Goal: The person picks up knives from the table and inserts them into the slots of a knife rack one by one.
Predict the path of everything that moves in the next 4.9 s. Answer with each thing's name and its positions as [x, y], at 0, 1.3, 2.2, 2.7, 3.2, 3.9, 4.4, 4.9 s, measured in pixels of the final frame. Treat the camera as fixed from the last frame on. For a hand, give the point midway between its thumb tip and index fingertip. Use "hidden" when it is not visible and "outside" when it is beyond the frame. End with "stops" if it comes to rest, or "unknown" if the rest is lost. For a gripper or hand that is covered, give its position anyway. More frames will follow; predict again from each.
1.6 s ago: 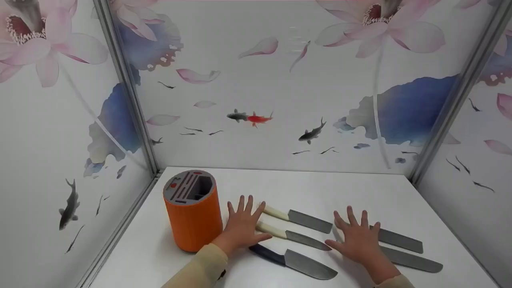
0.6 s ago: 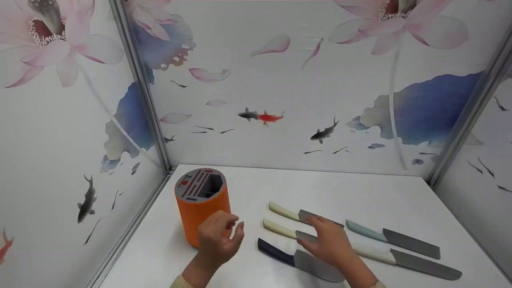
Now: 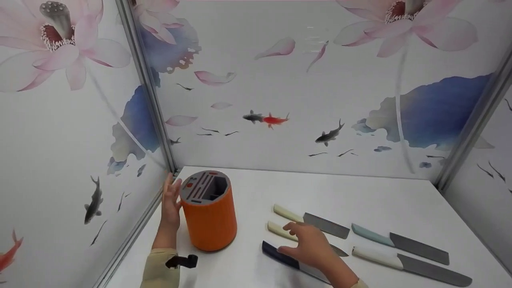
knife with dark navy handle: [302, 267] [306, 263] [296, 249] [300, 233] [301, 229] [297, 231] [285, 240] [274, 248]
left hand: [178, 179] [195, 185] [194, 185] [194, 185] [193, 184] [194, 181] [261, 209] [280, 220]
right hand: [284, 239] [283, 252] [279, 243] [299, 217] [306, 213] [301, 216] [286, 224] [272, 232]

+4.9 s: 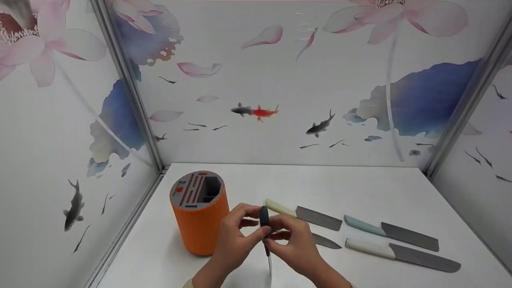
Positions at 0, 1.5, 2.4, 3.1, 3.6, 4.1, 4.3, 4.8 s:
knife with dark navy handle: [267, 248] [235, 203] [165, 157] [163, 155] [164, 157] [178, 166] [183, 171] [186, 174]
left hand: [272, 218] [224, 181] [142, 124] [144, 126] [146, 129] [166, 137] [177, 142] [185, 151]
right hand: [265, 230] [273, 203] [223, 212] stops

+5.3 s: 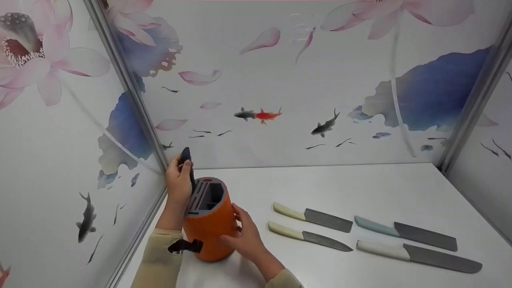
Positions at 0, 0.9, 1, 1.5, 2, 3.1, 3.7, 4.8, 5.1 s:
pointed knife with cream handle: [309, 237] [309, 237] [309, 237] [309, 237] [309, 237] [309, 237] [307, 243] [274, 218] [273, 217]
left hand: [192, 159] [180, 172] [179, 180] [190, 205] [199, 212] [199, 211] [198, 211] [188, 206] [195, 208]
right hand: [230, 217] [231, 218] [231, 219] [234, 218] [244, 221] [292, 229] [289, 230] [273, 203] [271, 203]

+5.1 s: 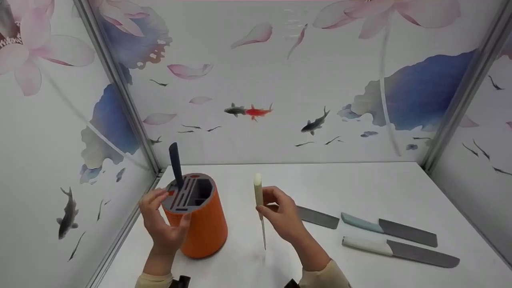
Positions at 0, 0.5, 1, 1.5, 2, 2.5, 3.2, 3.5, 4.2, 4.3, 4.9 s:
pointed knife with cream handle: [261, 213] [255, 215] [254, 215] [252, 215] [251, 215] [246, 215] [219, 204] [202, 190] [161, 171] stops
left hand: [182, 203] [241, 192] [254, 198] [253, 197] [253, 197] [250, 197] [214, 184] [192, 168] [150, 158] [149, 160] [154, 160]
right hand: [259, 200] [253, 203] [249, 205] [249, 206] [248, 207] [244, 206] [256, 200] [232, 210] [218, 212] stops

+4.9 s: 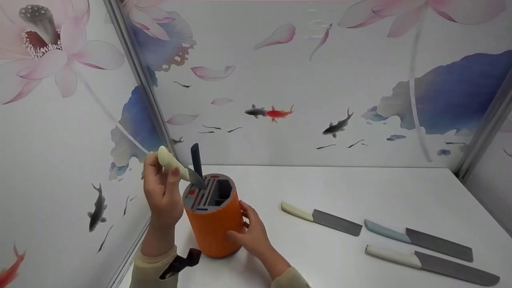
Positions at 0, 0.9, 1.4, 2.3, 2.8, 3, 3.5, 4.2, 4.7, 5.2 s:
pointed knife with cream handle: [186, 173] [203, 178] [201, 172] [206, 174] stops
left hand: [179, 161] [203, 166] [202, 170] [198, 196] [207, 205] stops
right hand: [237, 213] [237, 214] [237, 214] [238, 218] [239, 220] [242, 220] [274, 219] [344, 234] [369, 244] [372, 247]

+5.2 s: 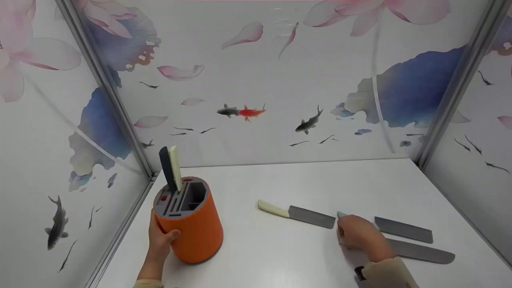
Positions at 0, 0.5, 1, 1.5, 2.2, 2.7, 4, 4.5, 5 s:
long knife with white handle: [394, 248] [384, 248] [351, 245] [340, 229] [336, 228] [330, 233] [319, 240] [310, 245] [306, 247]
left hand: [180, 211] [180, 211] [180, 212] [179, 210] [164, 206] [163, 208] [317, 237] [319, 239] [315, 237]
right hand: [345, 237] [336, 239] [313, 237] [333, 215] [347, 203] [343, 207] [330, 214] [322, 221] [317, 224]

